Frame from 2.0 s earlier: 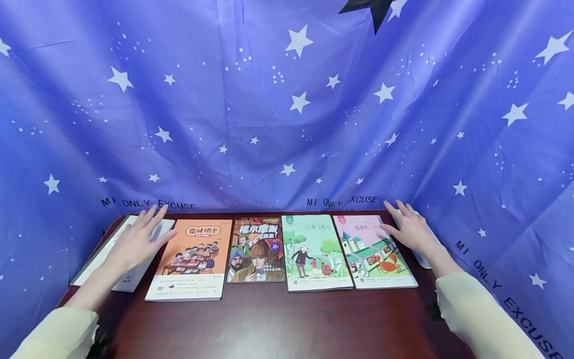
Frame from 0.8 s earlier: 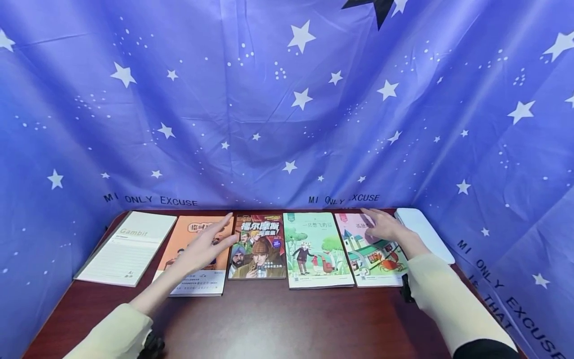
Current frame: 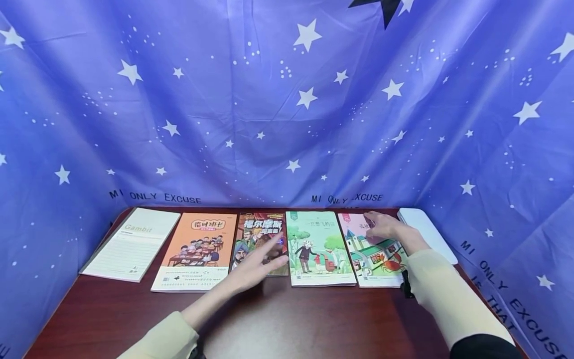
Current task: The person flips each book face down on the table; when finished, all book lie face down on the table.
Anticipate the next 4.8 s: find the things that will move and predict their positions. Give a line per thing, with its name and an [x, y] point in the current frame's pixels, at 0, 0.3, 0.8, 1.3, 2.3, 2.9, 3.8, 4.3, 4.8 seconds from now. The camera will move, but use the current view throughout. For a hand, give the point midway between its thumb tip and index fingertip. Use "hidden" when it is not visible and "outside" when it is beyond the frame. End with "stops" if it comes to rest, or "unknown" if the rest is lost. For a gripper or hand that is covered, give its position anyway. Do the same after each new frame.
pink book with crab cover: [375, 248] [376, 251] [378, 255] [382, 261] [384, 267] [384, 267] [385, 270] [385, 273] [386, 265]
left hand: [288, 246] [311, 262] [342, 285] [359, 291] [361, 290] [367, 289] [366, 290] [364, 286] [357, 274]
right hand: [371, 224] [372, 227] [374, 232] [376, 236] [378, 241] [378, 241] [382, 244] [385, 243] [391, 237]

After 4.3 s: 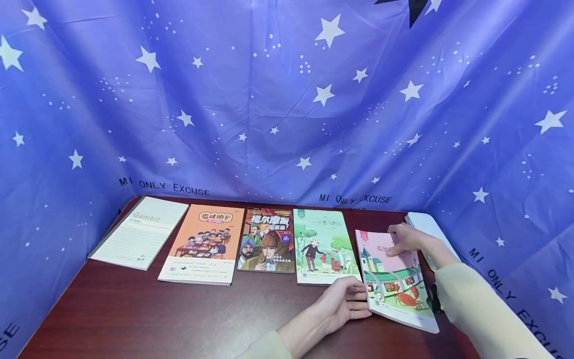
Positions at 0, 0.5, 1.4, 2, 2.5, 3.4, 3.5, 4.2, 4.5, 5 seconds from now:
pink book with crab cover: [393, 276] [394, 269] [345, 248] [312, 238] [294, 231] [293, 228] [292, 227] [293, 219] [294, 216] [295, 211]
left hand: [372, 289] [366, 276] [311, 242] [266, 225] [244, 215] [241, 215] [241, 214] [241, 210] stops
right hand: [393, 246] [399, 240] [378, 225] [358, 220] [345, 219] [342, 224] [342, 223] [344, 220] stops

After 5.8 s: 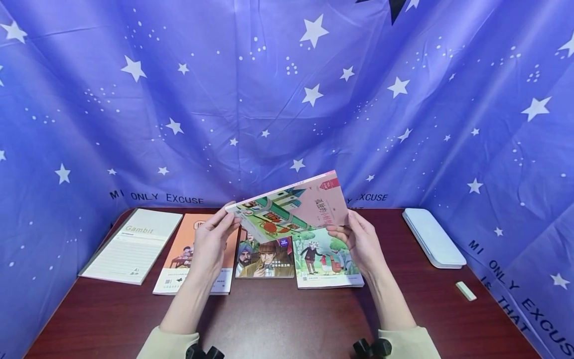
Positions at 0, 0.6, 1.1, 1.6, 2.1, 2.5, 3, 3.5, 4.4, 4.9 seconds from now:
pink book with crab cover: [291, 207] [291, 210] [290, 213] [290, 217] [294, 220] [296, 223] [296, 220] stops
left hand: [234, 210] [237, 210] [235, 206] [237, 208] [239, 212] [238, 212] [238, 212] [242, 213] stops
right hand: [347, 212] [349, 212] [349, 211] [348, 212] [350, 211] [353, 207] [357, 206] [355, 206] [342, 219] [341, 215]

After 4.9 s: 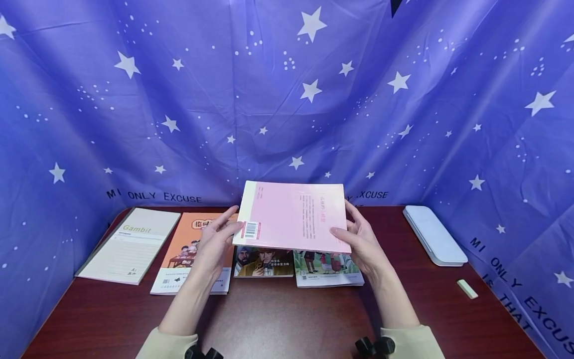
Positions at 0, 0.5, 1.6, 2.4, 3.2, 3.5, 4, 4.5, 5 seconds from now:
pink book with crab cover: [292, 215] [294, 220] [296, 229] [303, 233] [325, 236] [335, 237] [356, 241] [379, 244] [388, 247]
left hand: [243, 215] [247, 218] [250, 219] [256, 226] [288, 241] [300, 248] [334, 266] [365, 280] [384, 281]
right hand: [341, 214] [342, 214] [343, 219] [345, 216] [360, 209] [363, 205] [373, 209] [380, 211] [388, 215]

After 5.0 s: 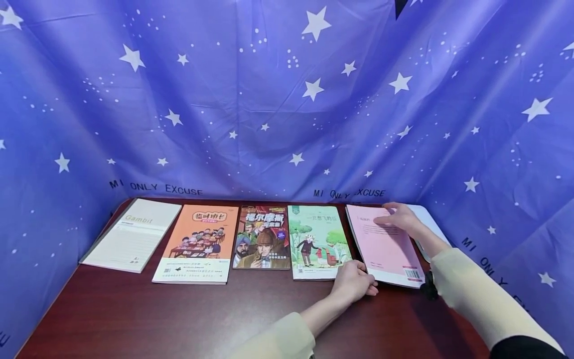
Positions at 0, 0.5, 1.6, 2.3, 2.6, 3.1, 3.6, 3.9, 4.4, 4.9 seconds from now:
green book with cat cover: [320, 241] [320, 241] [320, 241] [320, 241] [320, 241] [320, 241] [324, 248] [326, 252] stops
left hand: [377, 277] [379, 278] [362, 269] [318, 263] [302, 264] [296, 271] stops
right hand: [385, 214] [380, 216] [376, 210] [334, 209] [329, 212] [328, 214] [329, 220] stops

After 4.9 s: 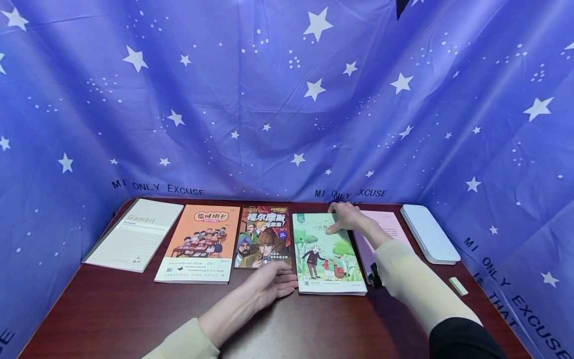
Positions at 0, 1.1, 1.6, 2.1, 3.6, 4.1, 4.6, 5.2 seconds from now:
green book with cat cover: [327, 252] [315, 247] [302, 234] [291, 226] [291, 221] [292, 220] [292, 216] [293, 208]
left hand: [296, 270] [286, 262] [261, 230] [246, 214] [239, 211] [239, 211] stops
right hand: [331, 223] [333, 218] [337, 210] [336, 210] [341, 213] [342, 213] [342, 212] [344, 209]

